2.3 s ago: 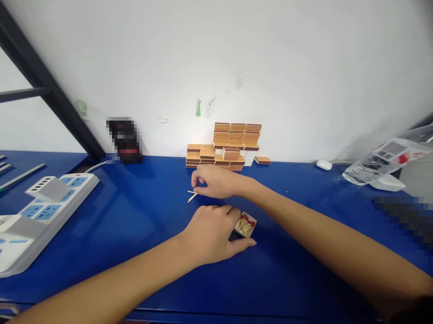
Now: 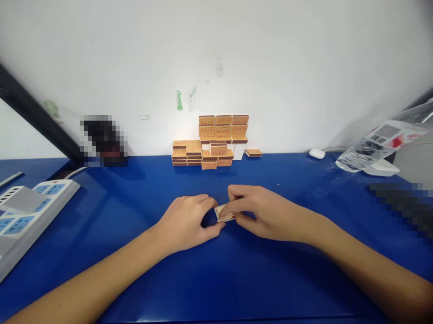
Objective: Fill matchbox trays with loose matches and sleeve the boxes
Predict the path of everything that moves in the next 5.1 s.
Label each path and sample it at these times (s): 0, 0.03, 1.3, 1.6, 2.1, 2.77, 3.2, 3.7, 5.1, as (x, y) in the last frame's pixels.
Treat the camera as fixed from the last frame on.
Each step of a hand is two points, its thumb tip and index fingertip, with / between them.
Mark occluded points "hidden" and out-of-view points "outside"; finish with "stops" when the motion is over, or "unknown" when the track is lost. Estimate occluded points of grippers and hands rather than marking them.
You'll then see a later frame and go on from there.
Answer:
white matchbox tray with matches: (224, 213) (224, 213) (225, 214) (225, 216) (226, 216) (225, 214) (226, 213) (232, 218) (232, 207)
orange matchbox sleeve: (254, 152) (254, 152) (254, 152) (254, 152) (254, 152) (254, 152) (254, 152) (254, 152) (209, 191)
left hand: (221, 222)/(215, 215) (222, 222)/(216, 215) (222, 222)/(216, 214) (222, 224)/(216, 216) (221, 225)/(215, 216) (221, 224)/(216, 215) (223, 226)/(213, 216) (228, 225)/(226, 213) (214, 201)/(208, 186)
right hand: (236, 216)/(225, 227) (236, 216)/(225, 227) (235, 213)/(233, 218) (231, 212)/(233, 216) (231, 213)/(232, 219) (235, 213)/(226, 221) (243, 211)/(238, 218) (258, 176)/(253, 176) (241, 215)/(238, 203)

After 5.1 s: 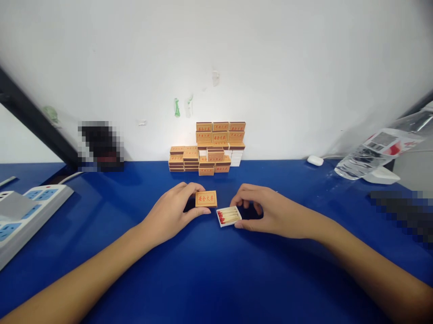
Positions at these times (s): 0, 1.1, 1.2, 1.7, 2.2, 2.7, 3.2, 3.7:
white matchbox tray with matches: (229, 216) (230, 191) (231, 192) (232, 189) (226, 181) hidden hidden hidden
orange matchbox sleeve: (206, 198) (208, 194) (209, 194) (209, 191) (207, 185) (210, 190) (173, 158) (176, 151)
left hand: (210, 209)/(205, 193) (210, 208)/(207, 187) (209, 207)/(207, 185) (211, 206)/(205, 183) (209, 200)/(203, 180) (212, 201)/(205, 181) (172, 161)/(167, 152) (174, 159)/(168, 150)
right hand: (237, 224)/(234, 212) (234, 200)/(232, 188) (234, 199)/(233, 187) (235, 196)/(233, 184) (238, 188)/(244, 161) (219, 218)/(224, 181) (230, 208)/(226, 176) (234, 205)/(225, 197)

